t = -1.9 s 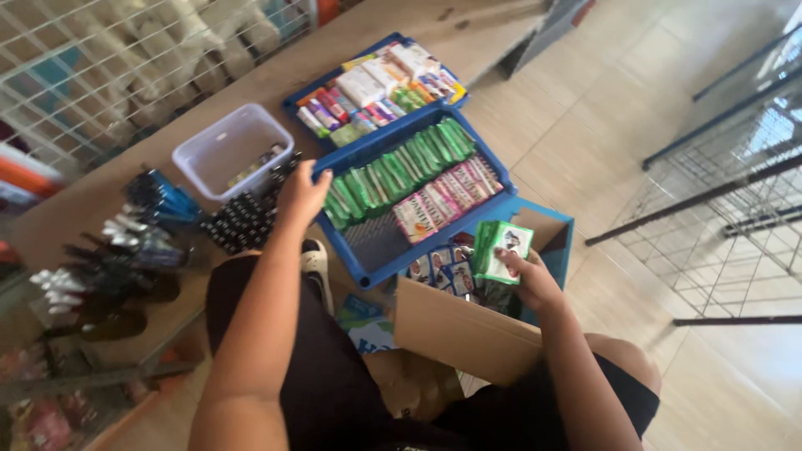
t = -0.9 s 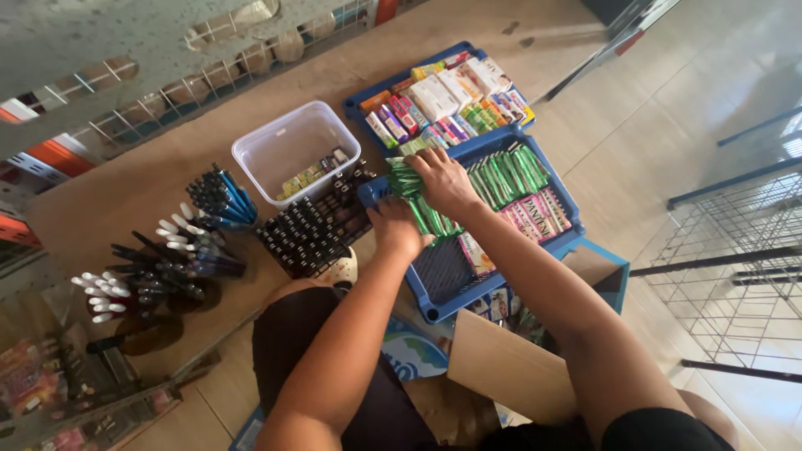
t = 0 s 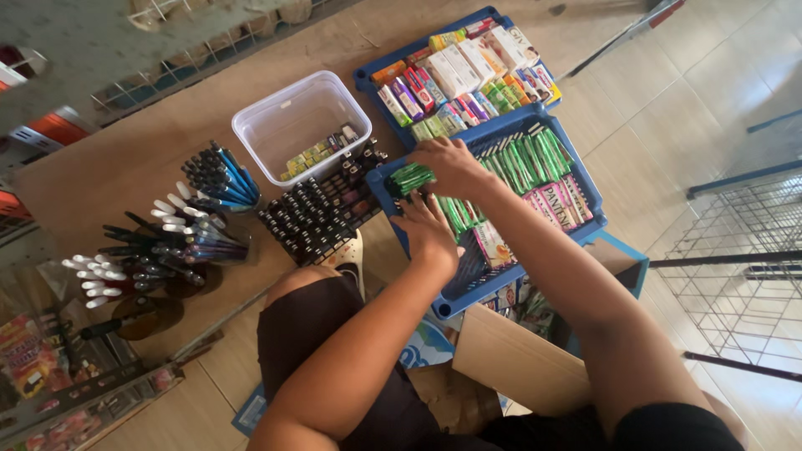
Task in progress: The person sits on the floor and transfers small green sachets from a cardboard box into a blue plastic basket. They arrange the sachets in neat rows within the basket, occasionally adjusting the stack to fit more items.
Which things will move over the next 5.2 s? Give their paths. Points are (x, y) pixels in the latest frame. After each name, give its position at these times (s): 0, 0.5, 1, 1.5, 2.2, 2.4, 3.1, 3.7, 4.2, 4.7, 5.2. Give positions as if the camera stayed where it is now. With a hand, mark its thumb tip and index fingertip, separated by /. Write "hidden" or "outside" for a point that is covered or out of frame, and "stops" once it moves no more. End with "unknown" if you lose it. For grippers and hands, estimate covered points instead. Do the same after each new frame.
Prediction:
folded stack of green sachets: (410, 179) (421, 182) (421, 172) (427, 171) (418, 178) stops
strip of green and white sachets: hidden hidden hidden hidden hidden hidden hidden hidden (603, 288) (576, 279) (574, 284)
left hand: (457, 249)/(427, 192) (413, 179)/(379, 162) (433, 189)/(418, 156) (442, 206)/(407, 168) (530, 204)/(526, 181) (535, 211)/(533, 190) (522, 263)/(524, 242) (548, 278)/(546, 260) (575, 312)/(578, 266) (562, 279)/(560, 268) (561, 278)/(550, 251)
right hand: (428, 189)/(409, 161) (414, 206)/(419, 158) (575, 234)/(597, 198) (611, 311)/(614, 291) (541, 308)/(549, 288) (589, 354)/(600, 327) (660, 320)/(650, 300) (533, 304)/(536, 300) (631, 290)/(620, 288) (611, 295)/(617, 274) (610, 291)/(618, 276)

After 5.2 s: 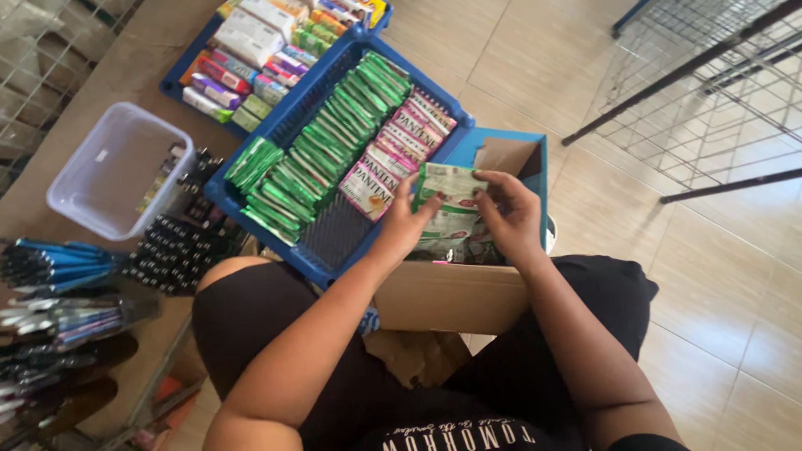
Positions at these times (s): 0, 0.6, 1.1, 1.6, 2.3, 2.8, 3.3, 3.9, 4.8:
strip of green and white sachets: (449, 200) (453, 197) (469, 183) (459, 201) (463, 187) (464, 192) (460, 195) (496, 188) (453, 199)
left hand: (440, 198)/(425, 174) (436, 198)/(432, 183) (442, 206)/(443, 194) (441, 202)/(446, 195) (450, 219)/(453, 207) (430, 199)/(439, 183) (450, 200)/(452, 181) (458, 223)/(459, 217) (446, 203)/(442, 185)
right hand: (476, 196)/(477, 177) (487, 186)/(489, 158) (503, 187)/(526, 145) (499, 197)/(484, 201) (485, 192)/(478, 180) (491, 191)/(481, 188) (482, 200)/(504, 155) (523, 178)/(515, 163) (466, 208)/(484, 154)

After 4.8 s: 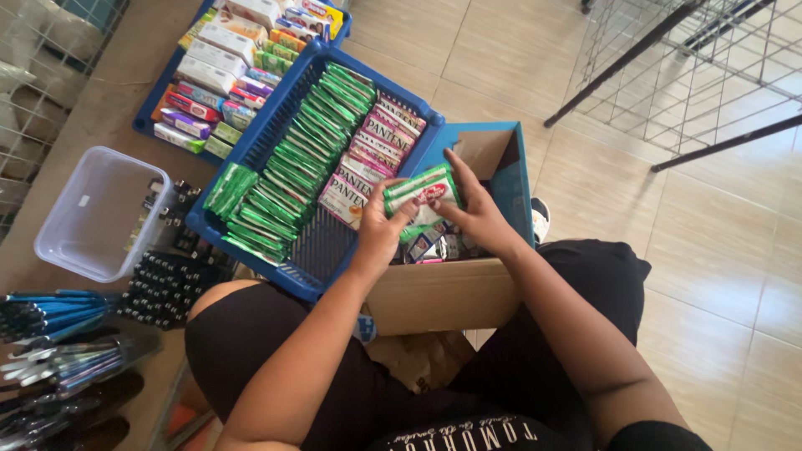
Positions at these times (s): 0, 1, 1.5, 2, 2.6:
strip of green and white sachets: (421, 198) (428, 193) (438, 196) (435, 195) (423, 193)
right hand: (433, 205)/(445, 149) (440, 210)/(442, 180) (448, 207)/(447, 182) (457, 191)/(455, 158) (436, 207)/(434, 186)

